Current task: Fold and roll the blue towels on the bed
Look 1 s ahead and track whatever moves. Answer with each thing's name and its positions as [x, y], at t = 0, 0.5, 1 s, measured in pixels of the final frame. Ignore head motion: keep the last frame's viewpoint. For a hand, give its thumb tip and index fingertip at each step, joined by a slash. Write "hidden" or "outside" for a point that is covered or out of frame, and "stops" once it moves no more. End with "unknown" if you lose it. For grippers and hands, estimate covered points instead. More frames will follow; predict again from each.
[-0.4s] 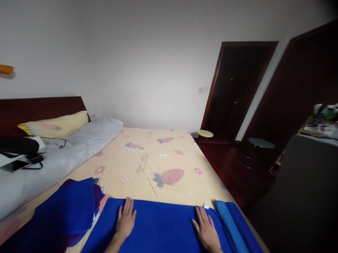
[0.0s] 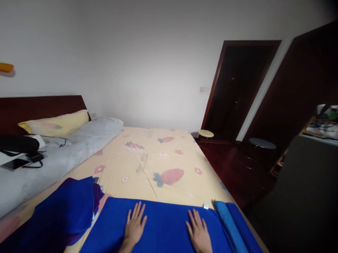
left hand: [145, 217]/[145, 205] [120, 210]/[118, 200] [160, 218]/[161, 205]
right hand: [185, 224]/[188, 211] [204, 226]/[210, 213] [166, 221]/[167, 208]

